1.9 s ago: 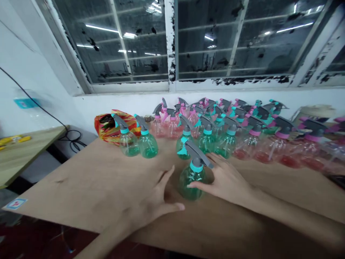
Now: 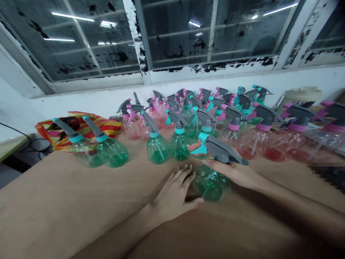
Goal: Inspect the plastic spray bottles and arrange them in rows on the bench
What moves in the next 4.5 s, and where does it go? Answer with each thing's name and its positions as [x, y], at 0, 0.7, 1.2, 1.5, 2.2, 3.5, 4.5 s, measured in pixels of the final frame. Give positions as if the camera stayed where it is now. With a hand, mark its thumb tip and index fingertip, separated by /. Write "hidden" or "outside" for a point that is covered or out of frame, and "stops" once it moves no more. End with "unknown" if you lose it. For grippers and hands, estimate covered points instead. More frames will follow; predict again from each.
green spray bottle with grey and teal trigger: [213, 175] [214, 176] [217, 177] [217, 177] [216, 177] [219, 183] [226, 225]
left hand: [204, 203]/[196, 173] [199, 209]/[198, 178] [189, 186]/[194, 172] [190, 185]/[194, 171] [190, 186]/[195, 171] [189, 185]/[193, 171] [178, 201]/[182, 184]
right hand: [204, 160]/[191, 152] [203, 163]/[192, 153] [203, 162]/[193, 155] [203, 162]/[194, 152] [203, 163]/[194, 156] [202, 163]/[194, 156] [203, 195]/[192, 174]

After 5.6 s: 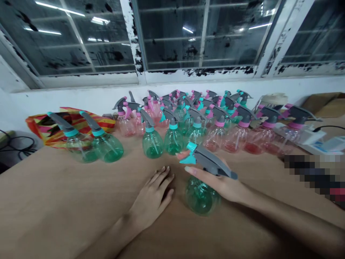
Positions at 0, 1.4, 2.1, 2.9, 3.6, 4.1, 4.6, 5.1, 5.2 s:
green spray bottle with grey and teal trigger: [203, 187] hidden [180, 179] [129, 151] [128, 146] [128, 143] stops
green spray bottle with grey and teal trigger: [152, 140] [152, 140] [152, 140] [152, 140] [152, 140] [152, 140] [151, 143] [164, 184] [174, 192]
left hand: [171, 190]/[174, 175] [172, 190]/[175, 176] [151, 206]/[155, 188] [116, 212]/[120, 193] [117, 213]/[121, 193] [117, 213]/[120, 192] [115, 211]/[120, 192] [158, 214]/[149, 173] [178, 219]/[166, 174]

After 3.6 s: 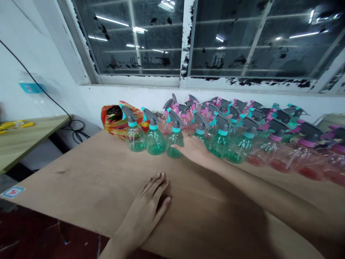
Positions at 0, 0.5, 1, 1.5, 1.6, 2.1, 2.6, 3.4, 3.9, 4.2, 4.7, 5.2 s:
green spray bottle with grey and teal trigger: [199, 137] [199, 137] [197, 142] [223, 182] [235, 192] [287, 204] [280, 194] [269, 177] [267, 176] [270, 173] stops
left hand: [168, 200]/[169, 182] [168, 199]/[169, 181] [167, 197]/[169, 181] [217, 211]/[203, 169] [241, 221]/[221, 174] [272, 239]/[260, 185] [222, 191]/[221, 173] [224, 190]/[226, 175] [220, 190]/[224, 175] stops
right hand: [173, 144]/[182, 132] [204, 140]/[207, 143] [192, 143]/[203, 133] [222, 194]/[226, 170] [243, 209]/[236, 173] [288, 183]/[272, 163] unknown

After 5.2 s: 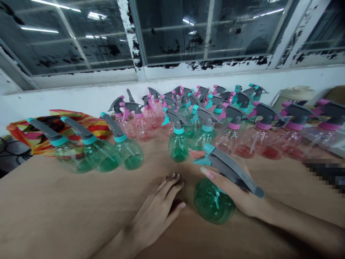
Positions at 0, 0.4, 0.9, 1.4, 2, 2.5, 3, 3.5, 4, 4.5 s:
left hand: [182, 204]/[185, 184] [184, 204]/[185, 183] [184, 205]/[184, 183] [184, 208]/[186, 183] [186, 209]/[186, 183] [186, 211]/[186, 182] [187, 212]/[186, 182] [187, 212]/[186, 183] [185, 209]/[185, 183] [186, 208]/[184, 184]
right hand: [204, 170]/[196, 163] [203, 170]/[200, 169] [203, 171]/[197, 163] unknown

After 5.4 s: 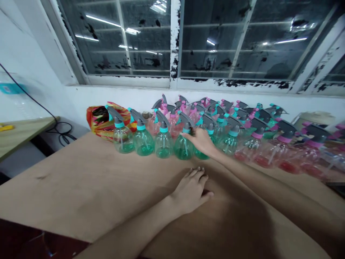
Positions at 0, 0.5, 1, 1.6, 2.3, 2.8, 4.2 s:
green spray bottle with grey and teal trigger: [203, 146] [203, 146] [204, 142] [211, 163] [243, 191] hidden [246, 179]
left hand: [214, 195]/[209, 178] [212, 194]/[209, 178] [210, 191]/[209, 177] [211, 182]/[203, 158] [249, 224]/[239, 174] [212, 186]/[209, 163] [215, 186]/[212, 165]
right hand: [181, 133]/[185, 135] [199, 140]/[199, 134] [202, 137]/[212, 132] [212, 162]/[224, 154] [253, 168]/[241, 155] unknown

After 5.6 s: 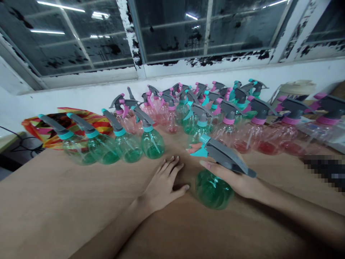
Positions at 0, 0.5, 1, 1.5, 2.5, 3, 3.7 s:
right hand: [202, 163]/[193, 156] [203, 161]/[197, 150] [207, 162]/[217, 167] [204, 160]/[196, 156] [206, 162]/[209, 164] [208, 163]/[197, 156] [196, 167]/[192, 150]

